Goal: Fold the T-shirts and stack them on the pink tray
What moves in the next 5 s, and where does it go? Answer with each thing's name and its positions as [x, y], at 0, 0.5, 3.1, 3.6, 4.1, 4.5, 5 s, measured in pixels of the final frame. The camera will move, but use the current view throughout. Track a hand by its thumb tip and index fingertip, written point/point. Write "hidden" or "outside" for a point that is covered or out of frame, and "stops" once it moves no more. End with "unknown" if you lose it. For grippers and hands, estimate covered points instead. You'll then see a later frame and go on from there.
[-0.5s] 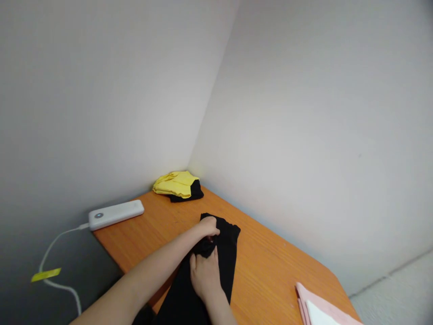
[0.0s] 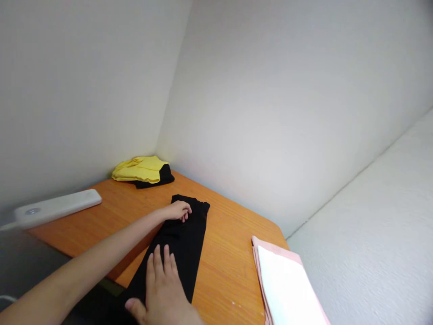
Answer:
black T-shirt: [179, 244] [178, 243] [194, 224] [206, 229] [307, 303] [302, 322] outside
left hand: [191, 211]/[190, 215] [179, 217]/[189, 209] unknown
right hand: [130, 303]/[151, 255] [145, 263]/[162, 229] [200, 231]/[216, 232] [217, 232]/[226, 234] [337, 283]/[346, 288] [319, 308]/[325, 313] [322, 305]/[326, 301]

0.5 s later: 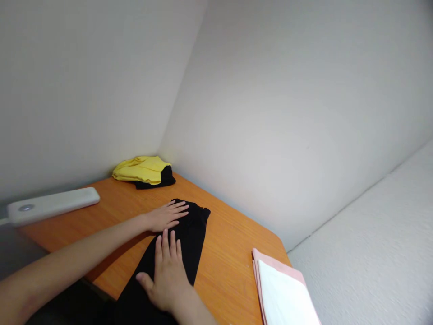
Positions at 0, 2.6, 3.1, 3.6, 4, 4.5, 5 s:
black T-shirt: [176, 251] [193, 231] [206, 238] outside outside outside outside
right hand: [139, 273]/[160, 235] [199, 239]/[216, 241] [217, 242]/[227, 245] [348, 313]/[358, 320] outside outside [294, 318]/[294, 300]

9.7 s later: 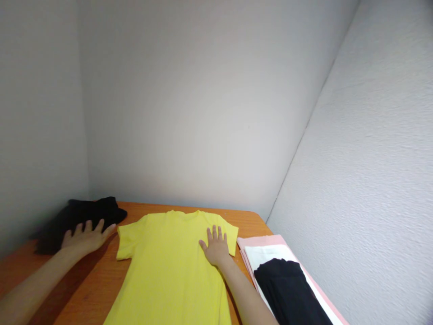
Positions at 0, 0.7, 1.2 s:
left hand: [114, 225]/[105, 220] [153, 232]/[151, 220] [166, 292]/[164, 265]
right hand: [201, 240]/[209, 229] [200, 234]/[205, 222] outside

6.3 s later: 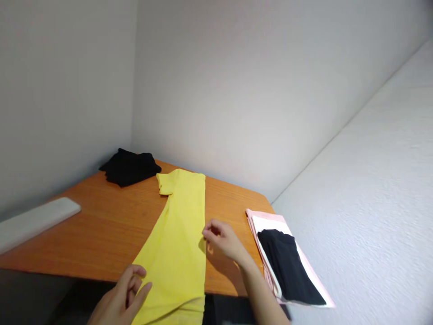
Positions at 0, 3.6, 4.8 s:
yellow T-shirt: [179, 248] [188, 233] [194, 227]
right hand: [204, 233]/[204, 235] [202, 188]/[208, 183] [173, 278]/[177, 238]

